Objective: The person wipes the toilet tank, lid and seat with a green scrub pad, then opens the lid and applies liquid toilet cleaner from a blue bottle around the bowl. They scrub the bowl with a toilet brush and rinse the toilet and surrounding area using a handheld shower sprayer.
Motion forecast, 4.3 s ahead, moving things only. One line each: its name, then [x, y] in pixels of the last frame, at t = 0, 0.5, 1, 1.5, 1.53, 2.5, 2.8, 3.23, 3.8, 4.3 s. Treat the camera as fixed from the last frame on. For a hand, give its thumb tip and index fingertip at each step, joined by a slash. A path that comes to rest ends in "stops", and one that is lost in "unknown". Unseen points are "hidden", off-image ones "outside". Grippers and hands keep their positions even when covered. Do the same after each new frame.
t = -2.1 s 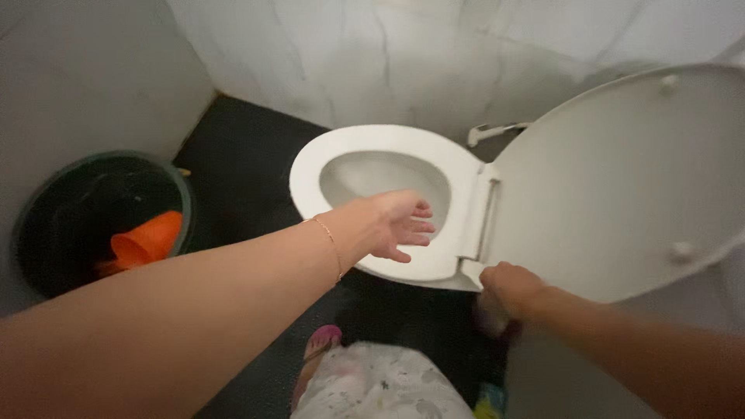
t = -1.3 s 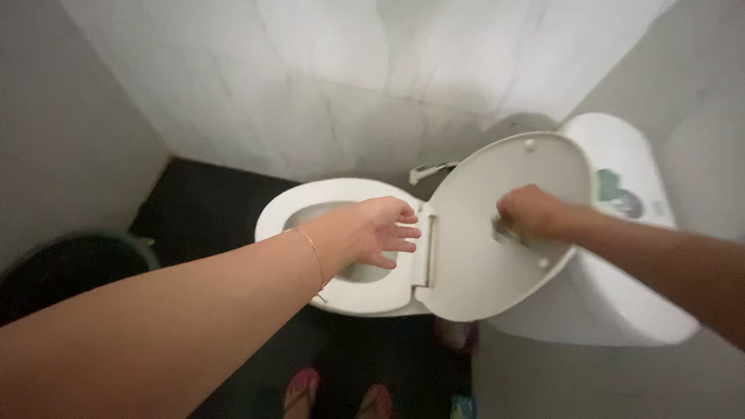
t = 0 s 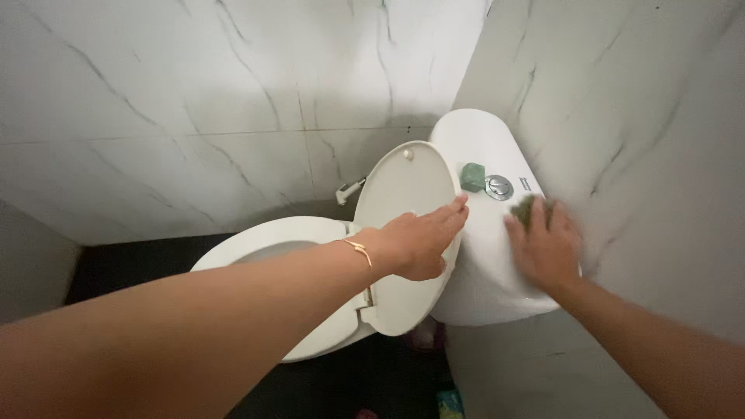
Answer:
green scrub pad: [530, 211] [530, 239] [397, 137] [281, 113] [283, 111] [282, 139] [182, 208] [5, 406] outside outside
left hand: [434, 260]/[463, 208] [414, 256]/[422, 229] [322, 234]/[321, 244] [186, 140]/[224, 172] [177, 144]/[215, 174] [131, 190]/[172, 208] [158, 161]/[197, 185] outside/[12, 397] outside unknown
right hand: [507, 223]/[534, 197] [533, 229]/[530, 227] [381, 153]/[381, 135] [246, 108]/[257, 124] [248, 104]/[260, 121] [276, 100]/[268, 123] [157, 179]/[165, 180] outside outside outside

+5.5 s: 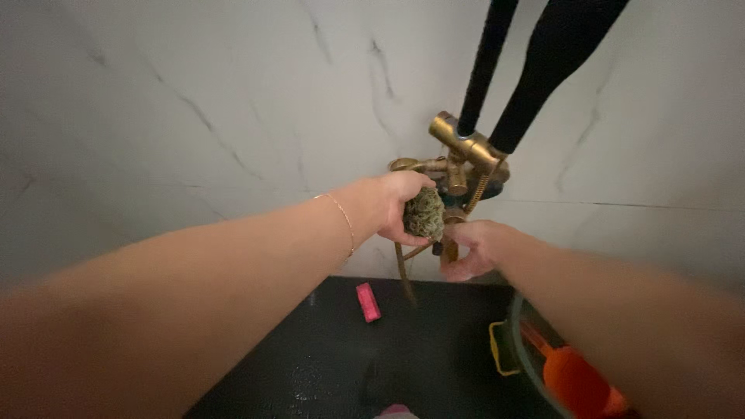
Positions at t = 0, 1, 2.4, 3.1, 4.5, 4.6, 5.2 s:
green scrub pad: [424, 214] [584, 104] [535, 57] [554, 36] hidden hidden [531, 62]
black handheld shower head: [553, 52] [550, 18] [521, 24] [481, 36] [481, 36] [481, 36] [491, 12]
brass shower faucet handle: [452, 239] [470, 229] stops
left hand: [433, 185]/[435, 204] [582, 111]/[532, 135] [561, 78]/[491, 153] [514, 30]/[541, 28] [528, 13]/[532, 15] [556, 15]/[554, 25] [506, 97]/[518, 100]
right hand: [440, 233]/[448, 251] [577, 76]/[555, 95] [491, 43]/[503, 43] [587, 11]/[578, 16] [554, 6]/[521, 40] [534, 23]/[516, 48] [511, 37]/[499, 46]

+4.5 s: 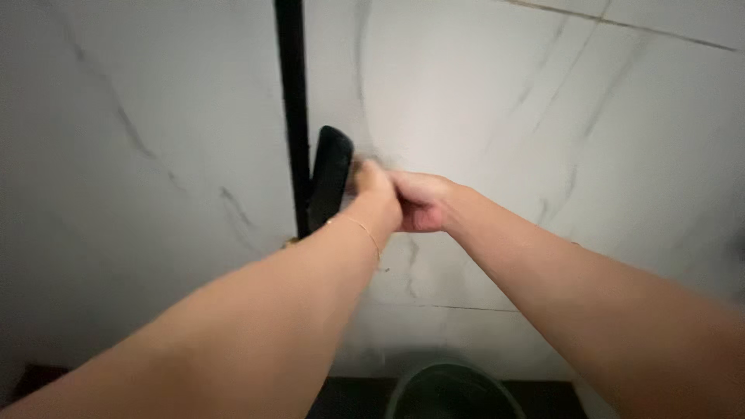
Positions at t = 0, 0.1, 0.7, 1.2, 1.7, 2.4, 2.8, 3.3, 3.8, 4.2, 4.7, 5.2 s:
green scrub pad: hidden hidden [371, 199] [378, 222] [341, 352] [335, 381] [361, 332] outside hidden hidden hidden hidden
black handheld shower head: [331, 177] [331, 177] [333, 166] [334, 171] [341, 191] [341, 191] [341, 191] [341, 191] hidden hidden hidden hidden
brass shower faucet handle: [299, 341] [299, 341] [299, 341] [299, 341] [298, 337] [319, 334] hidden hidden hidden hidden hidden hidden
left hand: [372, 162]/[381, 160] [384, 170]/[392, 172] [346, 226]/[359, 227] [347, 247]/[347, 258] [301, 293]/[301, 295] [284, 320]/[283, 324] [352, 290]/[342, 309] [555, 393]/[561, 401] unknown
right hand: [368, 171]/[353, 188] [368, 174]/[360, 187] [354, 180]/[348, 185] [364, 209]/[366, 216] [315, 335]/[315, 340] [311, 362]/[320, 351] [354, 303]/[344, 319] outside/[534, 401] unknown

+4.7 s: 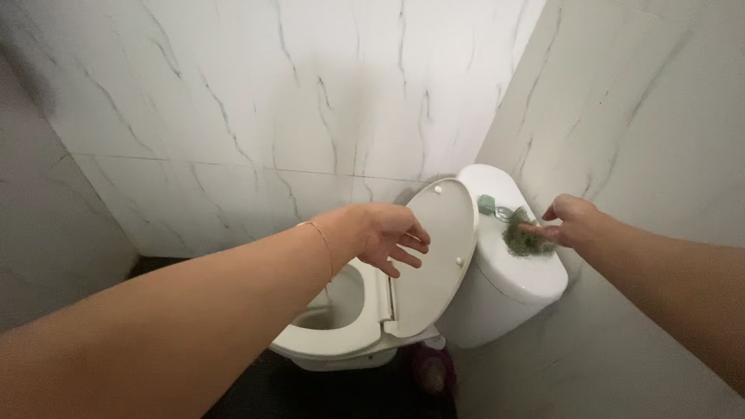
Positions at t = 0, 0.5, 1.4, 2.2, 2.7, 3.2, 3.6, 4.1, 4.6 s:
blue toilet cleaner bottle: hidden hidden outside outside outside outside outside [122, 167] [168, 187]
red bottle cap: hidden hidden hidden hidden hidden outside outside [103, 85] [187, 149]
left hand: [422, 235]/[427, 245] [298, 158]/[302, 164] outside outside outside outside outside/[37, 13] [163, 105]/[167, 139] [214, 196]/[211, 176]
right hand: [540, 209]/[538, 209] [337, 136]/[332, 135] outside outside outside outside [45, 90]/[86, 94] [170, 191]/[198, 189] [218, 228]/[225, 222]

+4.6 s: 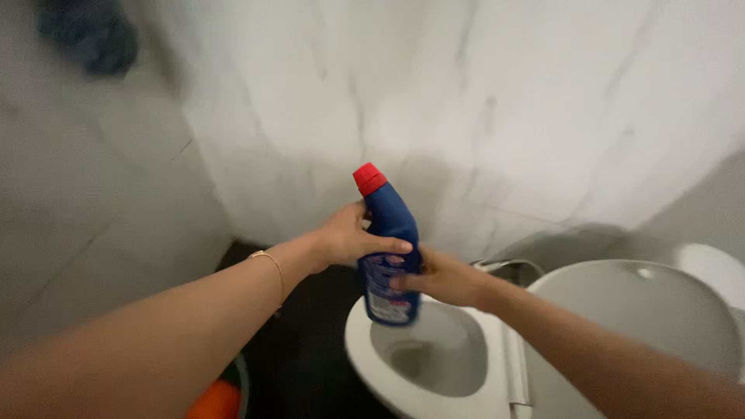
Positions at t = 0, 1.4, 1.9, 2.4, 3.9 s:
blue toilet cleaner bottle: [390, 256] [302, 288] [396, 249] [474, 246] [542, 263]
red bottle cap: [369, 178] [293, 229] [383, 177] [456, 151] [437, 97]
white toilet seat: [425, 353] [425, 342] [483, 341] [571, 348] [618, 349]
left hand: [407, 250]/[385, 210] [327, 282]/[308, 258] [411, 251]/[390, 212] [487, 245]/[457, 195] [446, 57]/[416, 113]
right hand: [395, 281]/[391, 265] [355, 307]/[364, 298] [467, 300]/[466, 287] [622, 315]/[588, 285] [478, 243]/[481, 225]

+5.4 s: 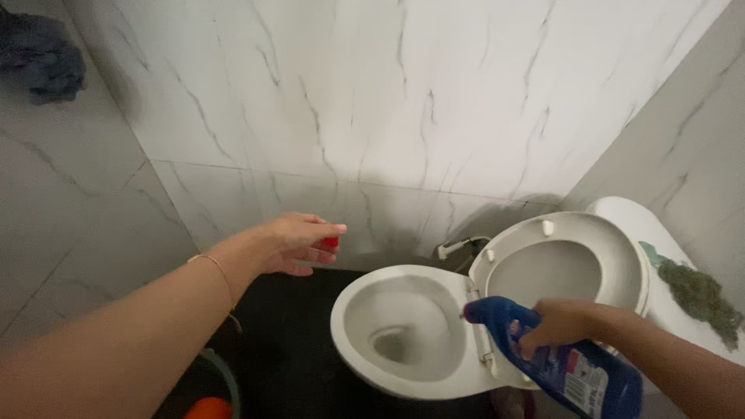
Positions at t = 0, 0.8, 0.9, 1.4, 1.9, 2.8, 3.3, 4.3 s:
blue toilet cleaner bottle: [559, 361] [481, 342] [466, 323] [486, 263] [557, 297] [460, 304] [528, 344] [431, 248]
red bottle cap: [329, 242] [312, 251] [306, 249] [275, 243] [310, 241] [295, 259] [332, 242] [396, 133]
left hand: [343, 228]/[336, 239] [324, 236]/[321, 251] [318, 233]/[314, 247] [285, 227]/[282, 241] [321, 226]/[317, 239] [305, 243]/[302, 258] [342, 224]/[339, 247] [406, 130]/[405, 133]
right hand: [529, 353]/[537, 347] [452, 336]/[463, 328] [435, 316]/[448, 306] [456, 252]/[471, 245] [523, 278]/[547, 270] [429, 297]/[443, 281] [492, 336]/[503, 329] [412, 248]/[422, 237]

